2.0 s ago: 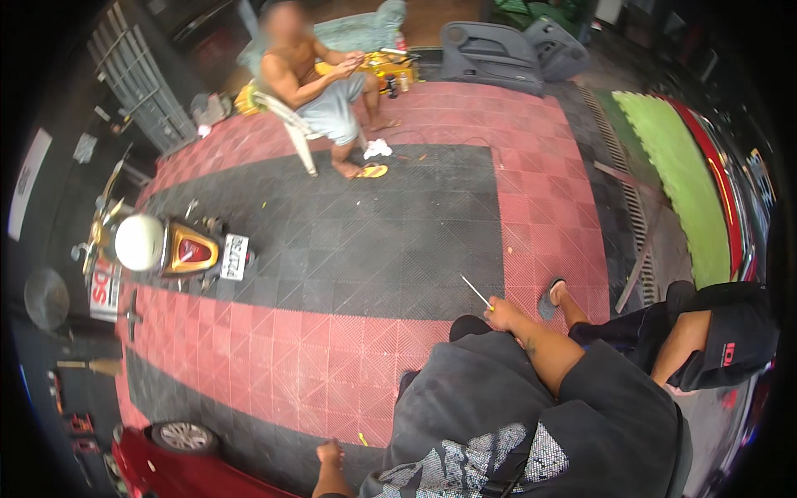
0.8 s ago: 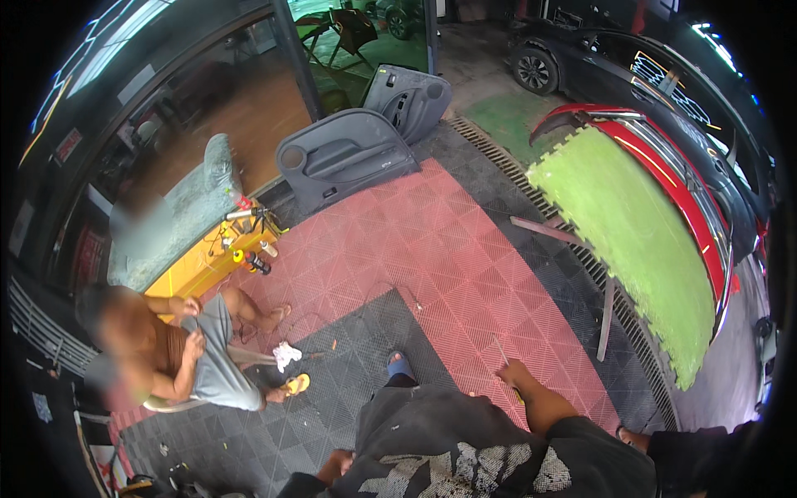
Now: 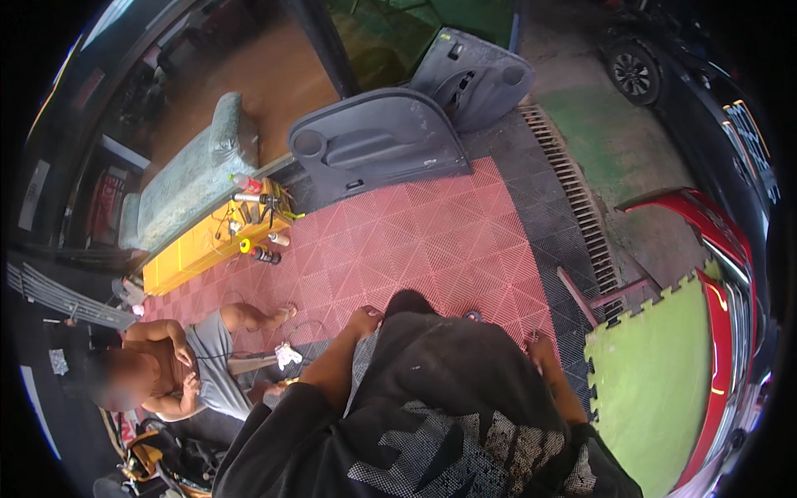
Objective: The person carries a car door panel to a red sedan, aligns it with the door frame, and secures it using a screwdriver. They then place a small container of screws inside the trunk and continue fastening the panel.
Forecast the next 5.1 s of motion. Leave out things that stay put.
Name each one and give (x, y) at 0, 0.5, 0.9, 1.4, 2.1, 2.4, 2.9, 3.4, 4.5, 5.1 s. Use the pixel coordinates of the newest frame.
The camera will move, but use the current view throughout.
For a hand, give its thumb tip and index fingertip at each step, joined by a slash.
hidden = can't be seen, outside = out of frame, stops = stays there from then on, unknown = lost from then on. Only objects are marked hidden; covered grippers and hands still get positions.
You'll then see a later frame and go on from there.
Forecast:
yellow-handled screwdriver: (528, 344) (515, 274) (485, 228) (471, 254) (506, 235) (536, 271) (549, 282) hidden (493, 195) (466, 182)
large gray door panel with armrest: (376, 143) (376, 143) (390, 147) (393, 150) (391, 192) (392, 195) (390, 195) (389, 202) (396, 114) (405, 99)
left hand: (384, 320)/(381, 317) (358, 208)/(356, 213) (371, 113)/(366, 109) (383, 105)/(381, 97) (392, 182)/(391, 182) (388, 199)/(390, 200) (388, 196)/(390, 196) (388, 216)/(391, 216) (364, 109)/(370, 105) (397, 91)/(386, 98)
right hand: (525, 340)/(530, 335) (506, 272)/(506, 279) (473, 227)/(478, 235) (457, 249)/(464, 261) (494, 234)/(498, 243) (523, 272)/(527, 278) (542, 275)/(547, 283) (550, 255)/(555, 259) (480, 190)/(484, 201) (452, 175)/(457, 188)

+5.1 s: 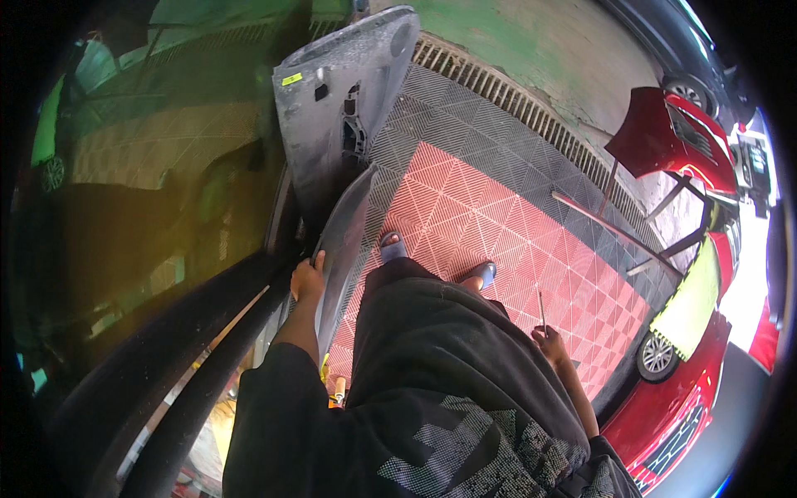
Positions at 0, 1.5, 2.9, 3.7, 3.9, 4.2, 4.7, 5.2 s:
yellow-handled screwdriver: (544, 324) (551, 300) (609, 66) (692, 54) (706, 71) (711, 108) (754, 161) (762, 209)
large gray door panel with armrest: (342, 249) (338, 272) (338, 272) (338, 272) (338, 272) (338, 272) hidden hidden
dusty gray door panel with cutouts: (339, 110) (348, 101) (447, 21) (634, 21) (662, 47) (687, 89) (728, 160) (729, 200)
small yellow sticker: (291, 78) (292, 81) outside (672, 17) (695, 40) (722, 89) (749, 144) (758, 199)
left hand: (322, 251)/(312, 264) (303, 95)/(280, 80) outside unknown
right hand: (533, 333)/(536, 329) (540, 305)/(540, 306) (607, 60)/(607, 71) (692, 51)/(690, 54) (707, 68)/(705, 71) (711, 103)/(709, 106) (755, 160)/(756, 164) (760, 203)/(761, 209)

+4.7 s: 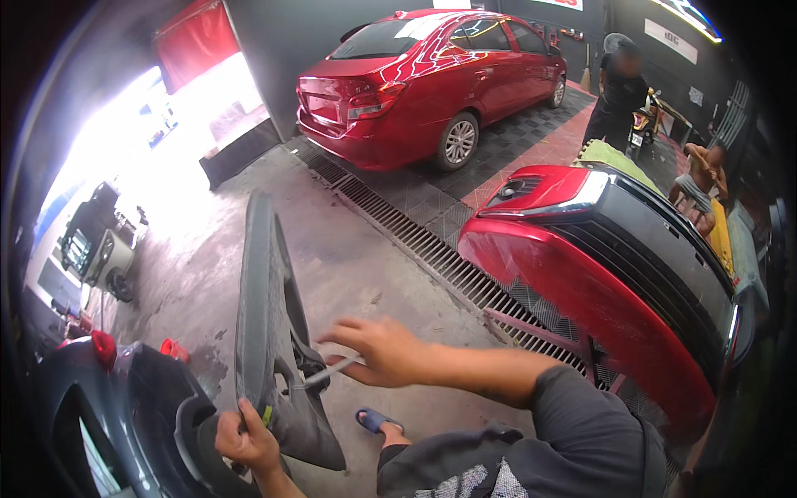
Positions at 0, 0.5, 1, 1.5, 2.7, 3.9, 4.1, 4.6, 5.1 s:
yellow-handled screwdriver: (346, 364) (249, 165) (230, 140) (217, 133) (215, 144) hidden hidden hidden (186, 133)
dusty gray door panel with cutouts: (280, 342) (243, 218) (215, 164) (207, 146) (212, 143) (195, 145) (194, 149) (175, 140) (187, 139)
small yellow sticker: (267, 415) (236, 198) (213, 155) (207, 139) hidden (195, 188) hidden hidden hidden
left hand: (237, 401)/(244, 428) (239, 176)/(234, 192) (210, 134)/(214, 144) (207, 141)/(206, 137) (212, 139)/(213, 138) (197, 187)/(195, 189) (191, 197)/(196, 193) (183, 140)/(182, 126) (185, 146)/(188, 144)
right hand: (336, 366)/(327, 343) (249, 186)/(255, 170) (221, 148)/(230, 152) (211, 138)/(216, 140) (213, 143)/(216, 147) (170, 119)/(172, 119) (162, 126)/(165, 126) (153, 152)/(156, 152) (186, 132)/(188, 136)

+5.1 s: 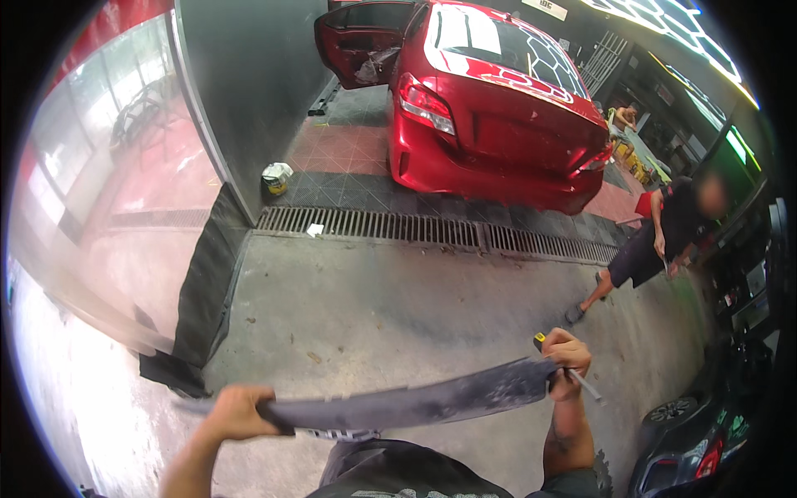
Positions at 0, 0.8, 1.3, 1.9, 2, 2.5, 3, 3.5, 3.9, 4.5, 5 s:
yellow-handled screwdriver: (567, 367) (435, 278) (378, 186) (352, 121) (351, 108) (361, 99) stops
dusty gray door panel with cutouts: (392, 408) (267, 291) (268, 225) (302, 153) (304, 137) (301, 123) (291, 131) (284, 131) (285, 130) (288, 134) (291, 128)
left hand: (289, 435)/(269, 411) (264, 283)/(259, 285) (264, 194)/(256, 203) (299, 118)/(289, 125) (303, 105)/(293, 111) (301, 94)/(294, 101) (283, 109)/(276, 109) (278, 107)/(271, 107) (280, 103)/(276, 103) (282, 110)/(277, 112) (287, 108)/(286, 110)
right hand: (550, 369)/(545, 369) (434, 279)/(442, 287) (379, 189)/(382, 192) (352, 122)/(355, 124) (351, 109)/(353, 112) (359, 100)/(363, 101) (357, 95)/(360, 97) (357, 94)/(361, 97) (359, 94)/(361, 96) (353, 91)/(356, 94) (355, 95)/(363, 99)

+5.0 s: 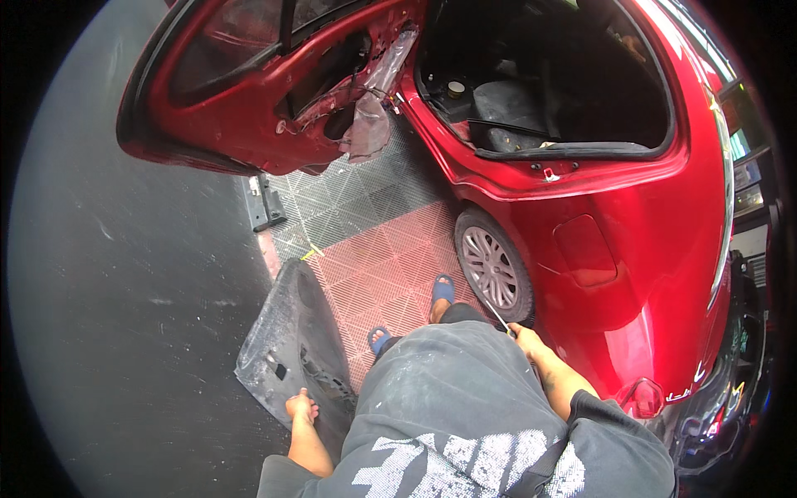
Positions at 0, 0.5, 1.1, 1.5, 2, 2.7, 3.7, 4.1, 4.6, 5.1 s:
yellow-handled screwdriver: (507, 327) (468, 217) (448, 160) (447, 166) (450, 166) (451, 176) (464, 168) (462, 164) (476, 155) (473, 110)
red sedan rear door: (274, 87) (274, 87) (298, 48) (268, 49) (256, 67) (284, 78) stops
clear plastic door liner sheet: (372, 106) (372, 106) (372, 106) (372, 106) (372, 106) (372, 106) (372, 107) (377, 99) (364, 92) (362, 92)
left hand: (303, 389)/(307, 396) (311, 350)/(310, 356) outside (106, 56)/(82, 91) (98, 70)/(76, 104) (325, 45)/(316, 38) (391, 106)/(389, 102) (393, 87)/(388, 87) (370, 60)/(365, 60) (361, 69)/(359, 67)
right hand: (503, 341)/(511, 325) (467, 228)/(467, 224) (446, 166)/(447, 169) (448, 172)/(447, 174) (451, 172)/(451, 172) (453, 183)/(453, 183) (463, 176)/(464, 176) (463, 173)/(464, 172) (471, 164)/(475, 163) (460, 109)/(460, 113)

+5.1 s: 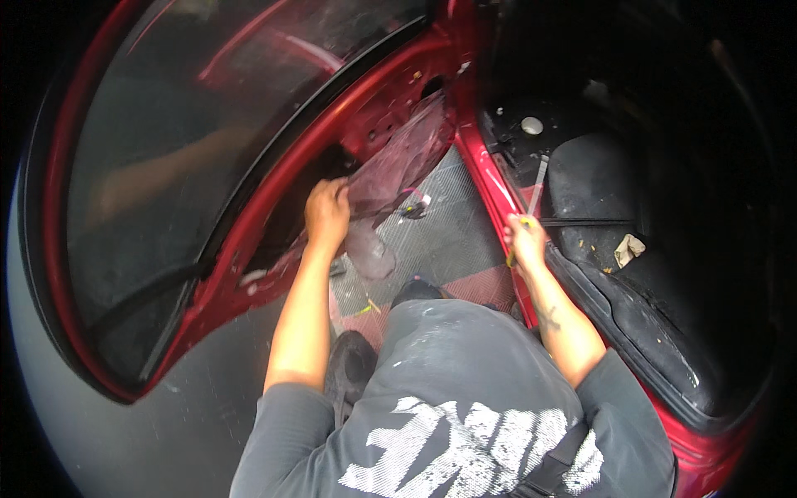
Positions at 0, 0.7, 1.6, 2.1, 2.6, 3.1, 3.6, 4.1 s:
yellow-handled screwdriver: (529, 215) (445, 102) (463, 110) (469, 84) (459, 90) (465, 92) (458, 97) (512, 208)
clear plastic door liner sheet: (392, 168) (393, 169) (407, 154) (395, 148) (390, 148) (392, 147) (380, 158) (409, 151)
left hand: (345, 189)/(344, 182) (352, 213)/(351, 207) (344, 221)/(342, 220) (314, 186)/(309, 186) (311, 181)/(304, 184) (314, 181)/(309, 190) (347, 214)/(341, 220) (397, 213)/(397, 197)
right hand: (510, 214)/(511, 220) (425, 87)/(431, 98) (444, 106)/(446, 110) (450, 84)/(452, 85) (441, 84)/(442, 81) (449, 83)/(446, 81) (444, 93)/(440, 87) (494, 204)/(494, 208)

